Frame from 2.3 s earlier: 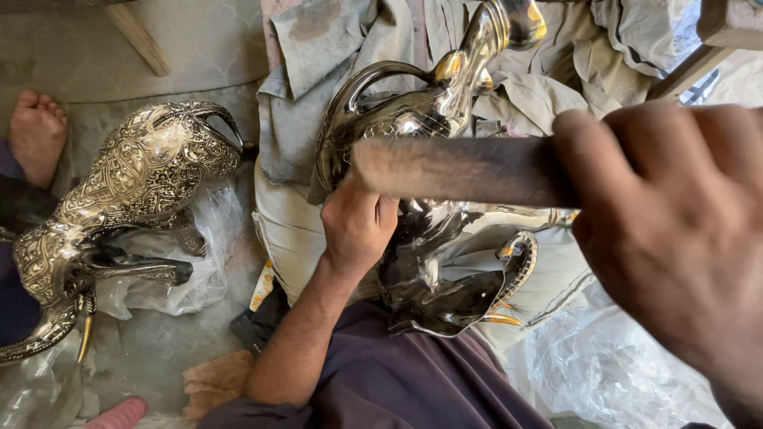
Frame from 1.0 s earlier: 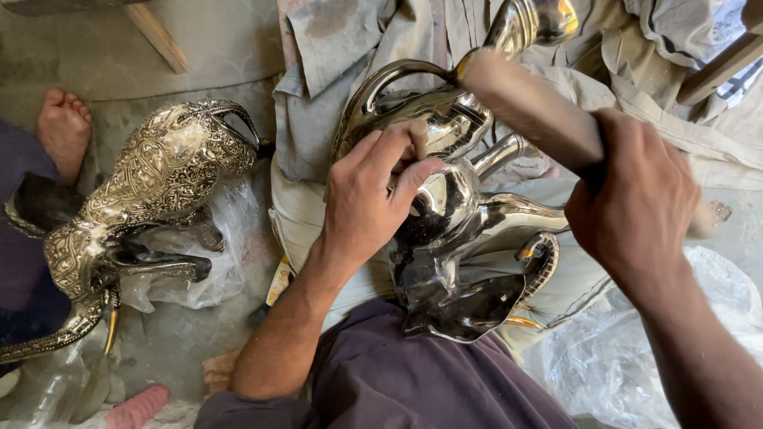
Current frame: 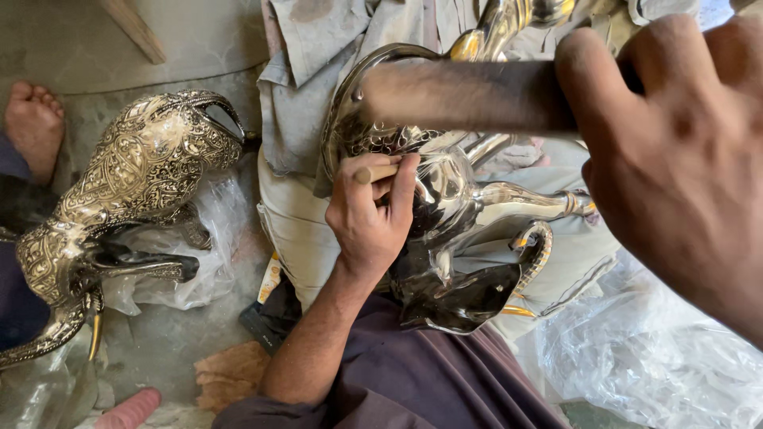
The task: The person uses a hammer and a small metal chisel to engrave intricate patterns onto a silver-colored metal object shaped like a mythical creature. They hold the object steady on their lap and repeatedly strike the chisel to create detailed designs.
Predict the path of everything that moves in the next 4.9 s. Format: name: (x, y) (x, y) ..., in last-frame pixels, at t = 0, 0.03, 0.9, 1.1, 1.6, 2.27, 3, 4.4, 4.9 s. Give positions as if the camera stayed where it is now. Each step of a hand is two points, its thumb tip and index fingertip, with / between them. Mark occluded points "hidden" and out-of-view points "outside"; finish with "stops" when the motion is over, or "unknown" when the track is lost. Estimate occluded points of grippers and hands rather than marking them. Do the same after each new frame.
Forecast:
wooden mallet stick: (542, 98) (550, 92) (559, 86) (615, 64) (598, 242) (567, 232) (643, 155) (574, 118) (561, 176)
small metal chisel: (381, 172) (382, 172) (411, 133) (450, 117) (503, 122) (522, 168) (453, 148) (403, 163) (411, 204)
left hand: (412, 164)/(389, 161) (412, 164)/(388, 162) (433, 155)/(412, 144) (460, 153)/(443, 122) (500, 154)/(501, 116) (475, 161)/(508, 150) (458, 167)/(457, 138) (431, 166)/(416, 164) (419, 180)/(408, 168)
right hand: (621, 108)/(589, 63) (622, 105)/(594, 59) (625, 110)/(600, 43) (646, 118)/(635, 68) (566, 272)/(592, 246) (553, 274)/(600, 235) (602, 191)/(654, 141) (615, 123)/(615, 79) (577, 184)/(571, 123)

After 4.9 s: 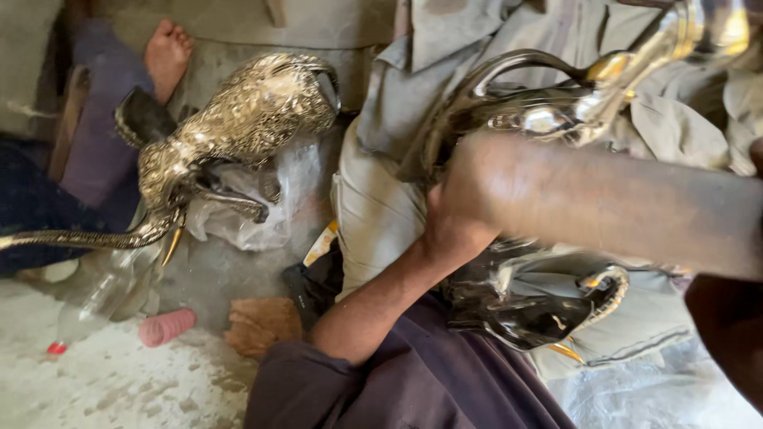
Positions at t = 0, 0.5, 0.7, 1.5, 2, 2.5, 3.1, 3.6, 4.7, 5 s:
wooden mallet stick: (680, 214) (732, 346) (701, 334) (760, 304) (658, 238) (694, 235) (715, 231) (717, 202) outside outside
small metal chisel: (500, 205) (496, 244) (484, 228) (500, 202) hidden hidden (632, 163) (617, 162) (522, 161) (493, 161)
left hand: (512, 184)/(505, 170) (525, 255)/(501, 239) (510, 234)/(493, 224) (535, 189)/(515, 186) (536, 201)/(528, 191) (546, 233)/(564, 190) (602, 166)/(614, 153) (597, 189)/(628, 147) (559, 186)/(562, 161) (532, 177)/(516, 159)
right hand: (696, 227)/(711, 160) (710, 258)/(740, 230) (705, 284)/(730, 260) (717, 306)/(762, 294) (733, 220)/(750, 185) (752, 221)/outside (720, 275)/(738, 236) (750, 232)/(755, 203) outside (754, 281)/outside

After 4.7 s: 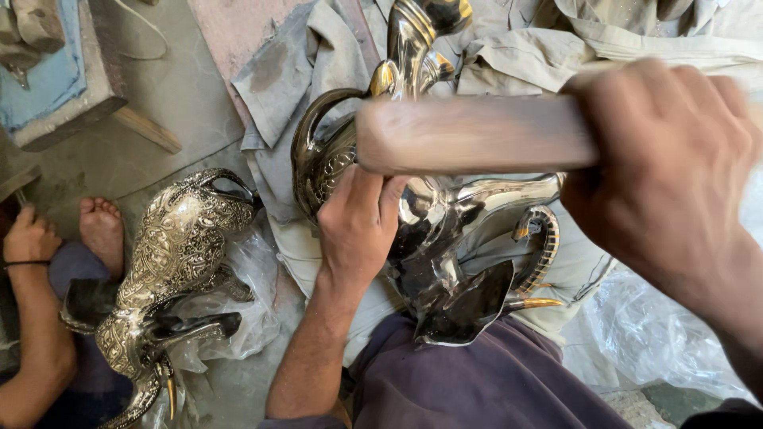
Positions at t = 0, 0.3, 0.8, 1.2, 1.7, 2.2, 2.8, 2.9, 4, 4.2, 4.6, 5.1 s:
wooden mallet stick: (542, 133) (678, 90) (643, 169) (655, 166) (668, 155) (661, 157) (588, 145) (510, 150) (435, 114) (451, 90) (487, 68) (368, 107)
small metal chisel: (327, 196) (299, 212) (267, 270) (257, 284) (283, 248) (269, 157) (330, 181) (341, 183) (329, 161) (320, 156) (314, 154) (297, 165)
left hand: (404, 180)/(390, 160) (343, 204)/(318, 200) (293, 263)/(273, 256) (274, 282)/(259, 268) (300, 253)/(291, 238) (288, 179)/(274, 153) (325, 163)/(312, 167) (328, 163)/(328, 170) (315, 163)/(310, 161) (311, 167)/(305, 162) (321, 177)/(301, 160) (315, 186)/(281, 164)
right hand: (592, 140)/(578, 90) (618, 169)/(659, 137) (599, 195)/(621, 192) (603, 190)/(627, 179) (614, 184)/(641, 171) (603, 197)/(647, 178) (563, 176)/(571, 134) (537, 181)/(529, 152) (454, 148)/(436, 129) (483, 138)/(465, 106) (520, 117)/(513, 103) (414, 126)/(356, 76)

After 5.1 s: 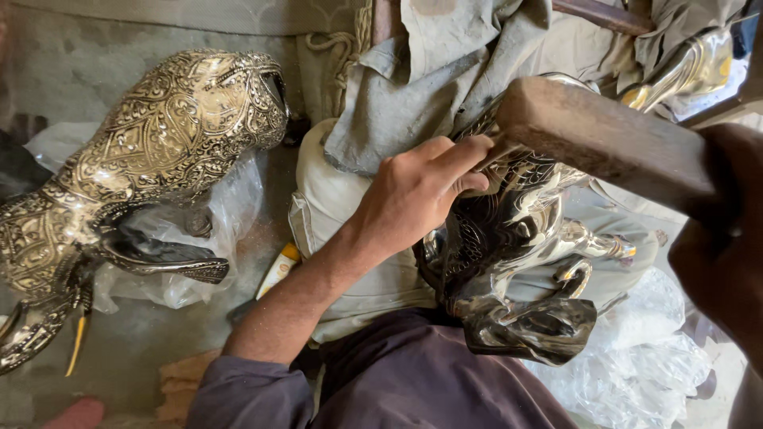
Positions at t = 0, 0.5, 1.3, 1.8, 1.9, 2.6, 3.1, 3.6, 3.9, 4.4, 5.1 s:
wooden mallet stick: (656, 161) (738, 183) (642, 102) (638, 102) (687, 64) (628, 96) (592, 122) (649, 188) (687, 156) (723, 15) (671, 54)
small metal chisel: (495, 153) (412, 126) (479, 131) (466, 144) (466, 147) (458, 158) (449, 176) (409, 145) (470, 95) (476, 97) (484, 116)
left hand: (483, 179)/(492, 144) (440, 151)/(425, 134) (487, 159)/(478, 122) (483, 168)/(468, 135) (483, 172)/(464, 141) (478, 178)/(460, 156) (468, 192)/(454, 182) (438, 163)/(423, 148) (491, 126)/(476, 101) (502, 128)/(478, 111) (494, 150)/(484, 119)
right hand: (705, 205)/(705, 142) (719, 255)/(727, 204) (691, 139)/(692, 83) (698, 126)/(698, 64) (686, 129)/(703, 55) (673, 135)/(666, 59) (645, 163)/(638, 96) (700, 214)/(702, 147) (731, 196)/(720, 134) (712, 86)/(697, 22) (695, 118)/(712, 36)

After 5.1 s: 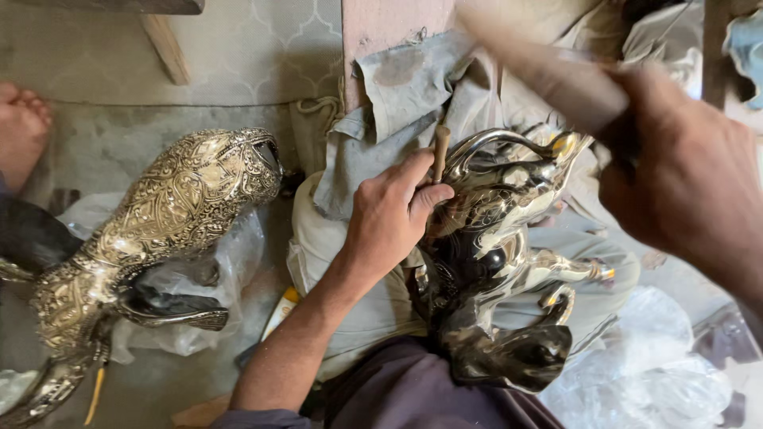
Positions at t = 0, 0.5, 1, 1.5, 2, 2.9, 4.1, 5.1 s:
wooden mallet stick: (584, 98) (624, 135) (660, 172) (745, 151) (565, 118) (503, 165) outside (565, 160)
small metal chisel: (439, 158) (441, 171) (410, 167) (462, 176) (400, 191) (396, 211) (485, 174) (405, 205)
left hand: (451, 187)/(439, 161) (447, 196)/(440, 166) (432, 190)/(421, 174) (452, 200)/(454, 176) (420, 203)/(406, 195) (415, 214)/(403, 209) (462, 197)/(473, 176) (426, 205)/(412, 205)
right hand: (615, 149)/(613, 82) (636, 170)/(622, 132) (647, 195)/(626, 156) (688, 202)/(693, 200) (538, 116)/(488, 78) (478, 150)/(427, 115) (671, 206)/(677, 187) (539, 128)/(499, 103)

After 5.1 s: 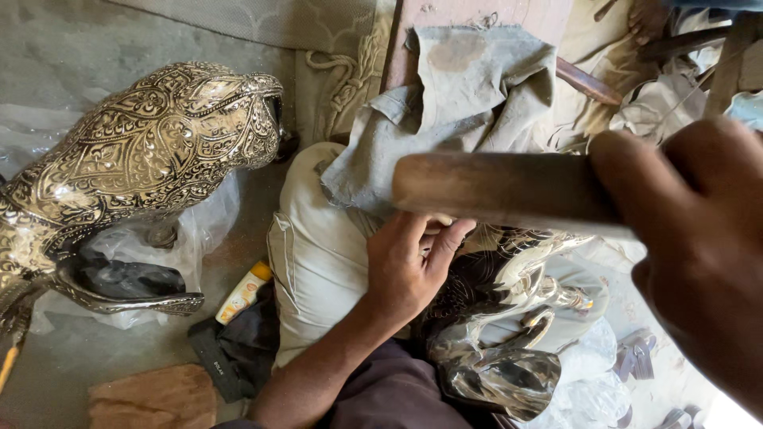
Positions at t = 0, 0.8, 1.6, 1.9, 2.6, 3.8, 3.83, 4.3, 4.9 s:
wooden mallet stick: (566, 193) (548, 189) (633, 287) (548, 364) (525, 283) (525, 283) (525, 283) (527, 324) (530, 383)
small metal chisel: (441, 220) hidden (418, 193) (343, 236) (323, 258) (362, 287) (360, 288) (370, 256) (412, 182)
left hand: (466, 226)/(448, 221) (462, 228)/(443, 214) (439, 215)/(427, 199) (371, 247)/(355, 227) (344, 238)/(323, 216) (388, 293)/(365, 278) (388, 293)/(365, 277) (397, 268)/(380, 245) (440, 213)/(424, 190)
right hand: (646, 191)/(613, 151) (633, 203)/(586, 143) (683, 327)/(697, 287) (551, 384)/(572, 377) (589, 362)/(610, 365) (524, 285)/(520, 273) (525, 286)/(522, 274) (467, 362)/(471, 352) (531, 375)/(551, 390)

